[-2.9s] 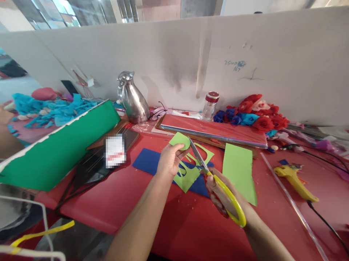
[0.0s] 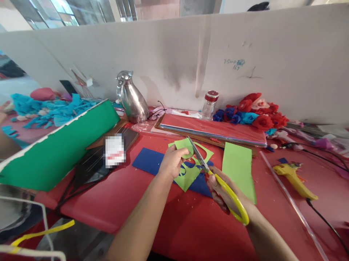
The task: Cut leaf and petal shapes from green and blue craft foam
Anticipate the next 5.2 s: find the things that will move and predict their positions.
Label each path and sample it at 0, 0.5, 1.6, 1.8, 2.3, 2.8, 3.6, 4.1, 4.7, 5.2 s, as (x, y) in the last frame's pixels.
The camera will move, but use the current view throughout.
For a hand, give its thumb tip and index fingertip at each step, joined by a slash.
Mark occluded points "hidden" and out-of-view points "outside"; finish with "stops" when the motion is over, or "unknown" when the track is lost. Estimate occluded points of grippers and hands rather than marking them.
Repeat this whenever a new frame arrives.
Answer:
yellow and red handled scissors: (215, 178) (215, 178) (247, 167) (249, 168) (249, 167) (248, 166) (261, 162) (292, 156) (291, 164) (258, 165)
small green foam leaf piece: (184, 147) (184, 147) (176, 149) stops
green foam scrap with cut-out holes: (189, 173) (189, 173) (197, 166) (199, 163) (162, 209) hidden hidden hidden hidden hidden
rectangular green foam sheet: (238, 169) (238, 169) (238, 169) (238, 169) (238, 169) (238, 169) (238, 169) (238, 169) (244, 161) (211, 149)
left hand: (191, 152)/(188, 149) (191, 152)/(188, 148) (201, 165)/(193, 155) (195, 159)/(195, 160) (158, 198)/(157, 207) (149, 241)/(157, 230) (191, 175)/(189, 176) (162, 260)/(167, 257) (231, 153)/(227, 151) (205, 150)/(197, 148)
right hand: (208, 174)/(205, 178) (207, 172)/(206, 180) (239, 160)/(237, 160) (239, 160)/(237, 159) (237, 161)/(237, 159) (235, 163)/(237, 158) (246, 160)/(252, 156) (271, 155)/(281, 152) (272, 161)/(283, 165) (249, 154)/(245, 161)

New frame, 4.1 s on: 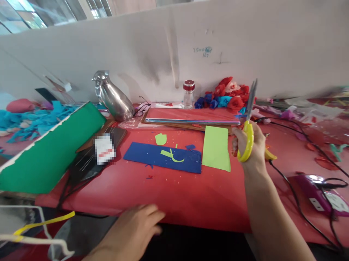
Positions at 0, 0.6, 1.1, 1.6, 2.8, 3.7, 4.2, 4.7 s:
yellow and red handled scissors: (246, 127) (249, 134) (226, 139) (219, 141) (200, 158) (202, 153) stops
rectangular green foam sheet: (216, 148) (217, 139) (185, 132) (186, 134) (154, 128) (156, 128) (155, 127) (153, 121)
left hand: (154, 225)/(159, 223) (210, 135)/(207, 134) (185, 136)/(179, 135) (186, 136)/(179, 137) (174, 130)/(175, 133) (178, 132)/(178, 135) (176, 132)/(175, 134) (172, 130)/(168, 132)
right hand: (232, 129)/(240, 125) (236, 134)/(245, 136) (218, 132)/(218, 139) (206, 141)/(214, 144) (195, 156)/(194, 161) (197, 150)/(199, 160) (195, 148)/(197, 156) (194, 150)/(197, 158)

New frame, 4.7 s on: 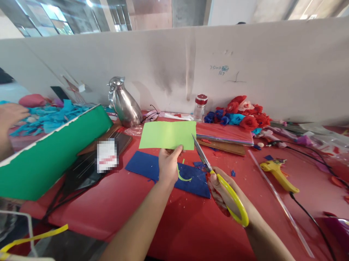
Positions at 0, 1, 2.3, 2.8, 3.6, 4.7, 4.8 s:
rectangular green foam sheet: (168, 136) (178, 139) (185, 138) (191, 142) (191, 145) (190, 149) (192, 149)
left hand: (184, 145)/(179, 146) (193, 150)/(190, 153) (191, 150)/(183, 138) (194, 153)/(188, 141) (185, 149)/(174, 133) stops
right hand: (210, 173)/(210, 180) (216, 170)/(216, 184) (211, 177)/(207, 179) (215, 176)/(213, 188) (213, 175)/(210, 182) (208, 180)/(205, 183) (208, 180)/(203, 181)

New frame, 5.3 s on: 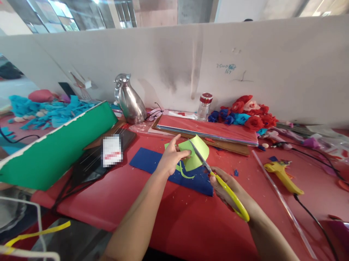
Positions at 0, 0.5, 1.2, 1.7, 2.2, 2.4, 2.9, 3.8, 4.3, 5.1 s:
yellow and red handled scissors: (215, 177) (226, 171) (241, 162) (244, 163) (246, 163) (247, 164) (237, 167) (233, 170) (226, 178) (220, 183)
rectangular green foam sheet: (196, 152) (218, 152) (218, 152) (214, 152) (209, 138) (208, 129) (224, 132) stops
small rounded green foam piece: hidden (181, 145) (192, 149) (199, 159) (212, 149) (215, 142) (212, 165) (208, 162) (191, 151) (188, 153)
left hand: (191, 152)/(180, 135) (186, 148)/(180, 139) (193, 153)/(188, 140) (201, 160)/(199, 158) (215, 149)/(212, 147) (219, 144)/(217, 140) (217, 164)/(211, 161) (208, 161)/(203, 163) (191, 151)/(188, 149) (189, 153)/(185, 151)

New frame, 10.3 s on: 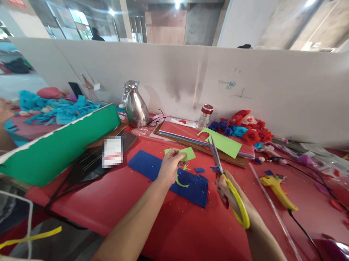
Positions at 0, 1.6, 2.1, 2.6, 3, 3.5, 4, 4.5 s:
yellow and red handled scissors: (226, 181) hidden hidden (216, 188) stops
small rounded green foam piece: (187, 154) (187, 156) (189, 157) (189, 157) (188, 157) (186, 156) (189, 161) (189, 160)
left hand: (187, 154)/(182, 156) (189, 158)/(186, 156) (191, 160)/(190, 156) (190, 161)/(189, 157) (189, 160)/(188, 156) (189, 155)/(186, 155) (194, 159)/(188, 161) (194, 159)/(188, 160)

